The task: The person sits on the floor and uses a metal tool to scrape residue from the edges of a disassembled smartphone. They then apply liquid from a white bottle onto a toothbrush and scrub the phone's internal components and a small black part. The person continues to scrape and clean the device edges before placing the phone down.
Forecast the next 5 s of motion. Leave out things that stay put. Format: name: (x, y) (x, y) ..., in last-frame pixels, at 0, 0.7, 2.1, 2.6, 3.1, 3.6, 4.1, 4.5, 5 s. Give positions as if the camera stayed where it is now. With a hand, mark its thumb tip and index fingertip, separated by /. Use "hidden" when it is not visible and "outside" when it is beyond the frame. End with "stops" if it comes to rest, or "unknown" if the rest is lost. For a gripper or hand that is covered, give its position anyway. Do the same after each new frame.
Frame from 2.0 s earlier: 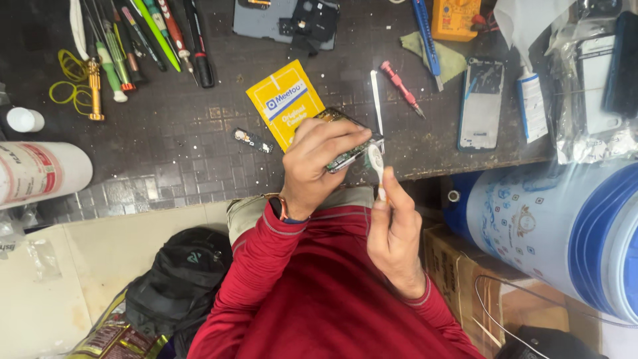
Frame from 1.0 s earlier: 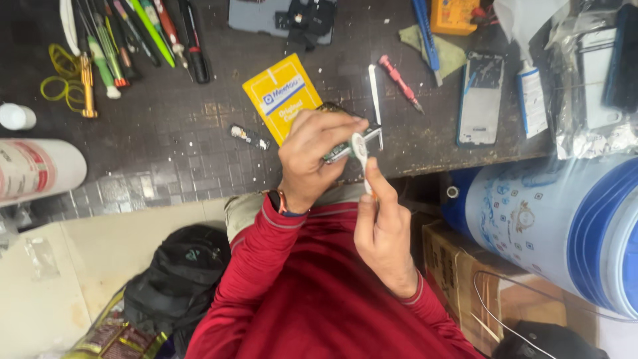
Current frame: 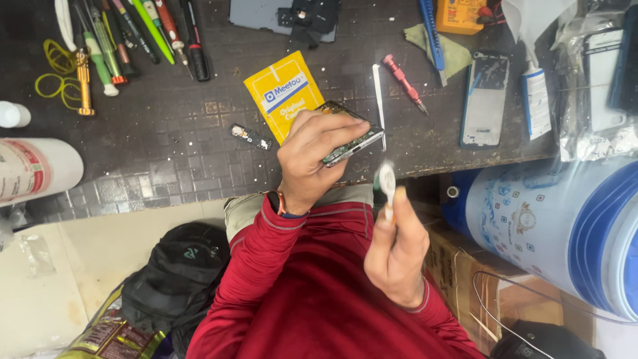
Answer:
white and orange toothbrush: (389, 204) (392, 190) (387, 186) (361, 170) (362, 169) (393, 201) (360, 174) (360, 167) (395, 199)
left hand: (354, 146)/(362, 125) (345, 142)/(357, 121) (342, 140)/(353, 117) (346, 139)/(358, 115) (345, 138)/(356, 116) (343, 141)/(353, 119) (344, 143)/(356, 120) (342, 136)/(350, 116) (341, 137)/(352, 116)
right hand: (382, 209)/(395, 181) (386, 202)/(401, 169) (384, 201)/(397, 167) (373, 192)/(383, 157) (372, 192)/(378, 159) (384, 199)/(395, 168) (368, 198)/(370, 163) (366, 187)/(368, 153) (388, 192)/(397, 158)

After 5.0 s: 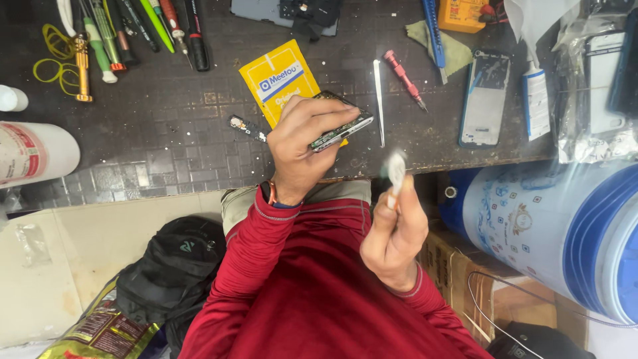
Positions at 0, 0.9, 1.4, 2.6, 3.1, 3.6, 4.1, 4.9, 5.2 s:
disassembled smartphone: (338, 124) (334, 124) (356, 205) hidden (391, 268) (389, 269) (388, 241) (332, 114) (311, 105)
white and orange toothbrush: (392, 195) (386, 168) (490, 245) hidden hidden hidden hidden (406, 160) (359, 143)
left hand: (339, 132)/(351, 111) (342, 134)/(345, 112) (373, 224)/(385, 199) unknown
right hand: (385, 189)/(395, 155) (379, 179)/(385, 148) (412, 246)/(445, 202) (516, 342)/(494, 322) (512, 344)/(491, 317) (506, 346)/(483, 312) (501, 329)/(478, 291) (397, 168)/(389, 178) (342, 153)/(364, 125)

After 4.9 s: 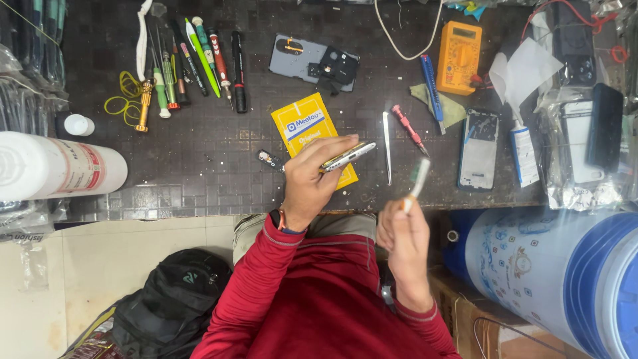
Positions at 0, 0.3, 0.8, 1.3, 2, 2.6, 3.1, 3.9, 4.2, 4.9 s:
disassembled smartphone: (345, 155) (327, 145) (269, 150) (222, 165) (194, 212) (306, 160) (239, 199) (92, 295) (146, 268) (311, 176)
white and orange toothbrush: (410, 199) (366, 183) (368, 153) (364, 133) (221, 146) (371, 154) (358, 143) (329, 179) (381, 142) (401, 153)
yellow Meetoo packet: (313, 140) (313, 140) (332, 146) (330, 160) (334, 158) (334, 158) (328, 166) (290, 181) (343, 168) (321, 172)
silver metal tweezers: (387, 146) (387, 146) (387, 146) (374, 122) (377, 126) stops
left hand: (341, 160)/(352, 137) (332, 146)/(335, 128) (292, 143)/(283, 128) (245, 158)/(228, 142) (214, 199)/(192, 189) (314, 157)/(313, 142) (257, 193)/(241, 183) (44, 352)/(46, 313) (155, 271)/(120, 265) (319, 171)/(318, 155)
right hand: (401, 207)/(394, 216) (351, 191)/(371, 167) (358, 170)/(371, 143) (372, 151)/(368, 124) (235, 158)/(248, 144) (360, 167)/(363, 158) (343, 179)/(368, 127) (315, 213)/(327, 200) (369, 174)/(369, 162) (402, 177)/(397, 161)

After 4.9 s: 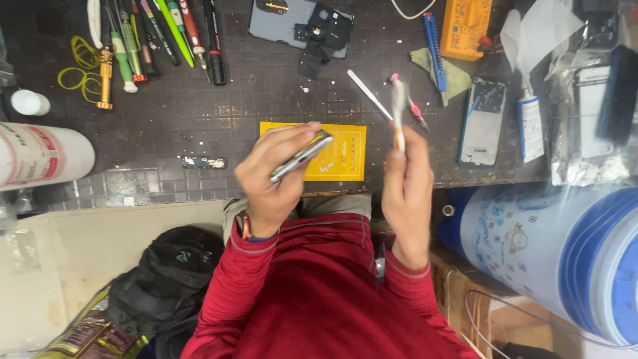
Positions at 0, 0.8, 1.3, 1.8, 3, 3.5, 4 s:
disassembled smartphone: (301, 156) (321, 153) (325, 155) (324, 150) (307, 140) stops
white and orange toothbrush: (399, 128) (328, 182) (348, 175) (392, 196) (405, 172) (388, 179) (346, 195)
small black phone part: (204, 162) (204, 162) (204, 162) (204, 162) (210, 163) (244, 158) (294, 176)
left hand: (309, 149)/(308, 133) (328, 155)/(328, 134) (327, 154)/(329, 136) (338, 160)/(351, 142) (217, 172)/(204, 153) (252, 170)/(245, 147) (289, 177)/(306, 150)
right hand: (399, 154)/(394, 136) (337, 203)/(327, 168) (354, 197)/(346, 159) (381, 201)/(399, 164) (393, 180)/(416, 146) (379, 188)/(398, 150) (346, 199)/(350, 169)

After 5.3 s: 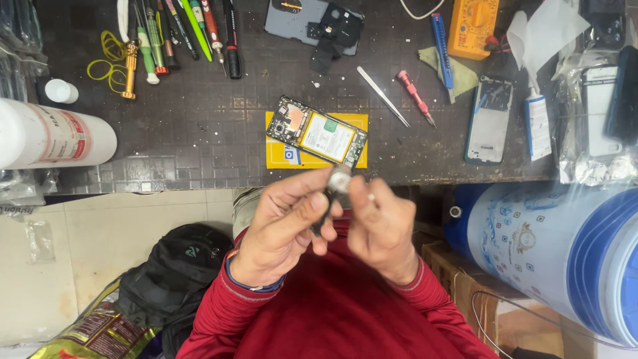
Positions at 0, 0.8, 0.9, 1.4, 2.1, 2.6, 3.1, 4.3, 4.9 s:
white and orange toothbrush: (361, 194) (363, 181) (358, 189) (369, 203) (353, 205) (350, 190) (347, 199) (348, 185) (370, 228)
small black phone part: (327, 201) (336, 194) (332, 188) (328, 184) (330, 176) (318, 171) (315, 172) (319, 164) (314, 189)
left hand: (316, 198)/(337, 171) (325, 192)/(342, 162) (322, 190)/(340, 160) (322, 185)/(335, 168) (313, 173)/(322, 163) (315, 171)/(330, 160) (311, 175)/(325, 161) (318, 167)/(328, 152) (305, 174)/(324, 163)
right hand: (358, 202)/(352, 178) (350, 202)/(364, 166) (355, 202)/(360, 167) (366, 206)/(376, 176) (353, 209)/(364, 181) (355, 205)/(346, 171) (353, 213)/(340, 176) (352, 204)/(343, 165) (362, 227)/(377, 199)

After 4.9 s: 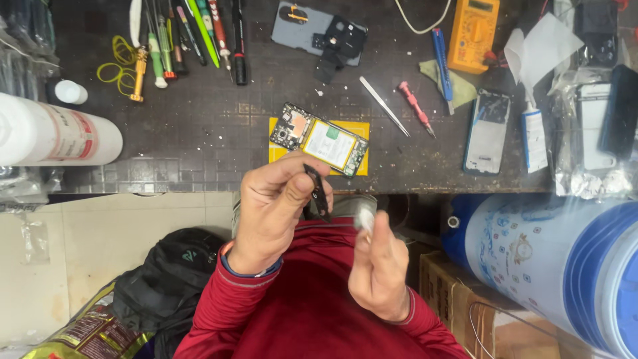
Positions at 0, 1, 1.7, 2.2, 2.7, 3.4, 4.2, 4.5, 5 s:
disassembled smartphone: (318, 139) (318, 139) (317, 140) (322, 139) (284, 140) (307, 151) (304, 159) (302, 163) (272, 174)
white and orange toothbrush: (369, 234) (349, 203) (351, 136) (364, 134) (393, 201) (359, 223) (364, 214) (357, 222) (407, 141)
small black phone part: (317, 192) (266, 160) (188, 139) (184, 144) stops
left hand: (307, 179)/(325, 170) (257, 151)/(267, 140) (207, 139)/(195, 123) (307, 161)/(267, 126) (300, 150)/(313, 104) (294, 140)/(312, 108) (294, 140)/(309, 120) (288, 142)/(303, 124) (265, 164)/(282, 141)
right hand: (361, 234)/(377, 205) (352, 218)/(347, 181) (332, 178)/(351, 131) (332, 179)/(362, 130) (375, 208)/(407, 174) (353, 211)/(360, 207) (363, 203)/(367, 197) (355, 216)/(358, 214) (408, 149)/(409, 132)

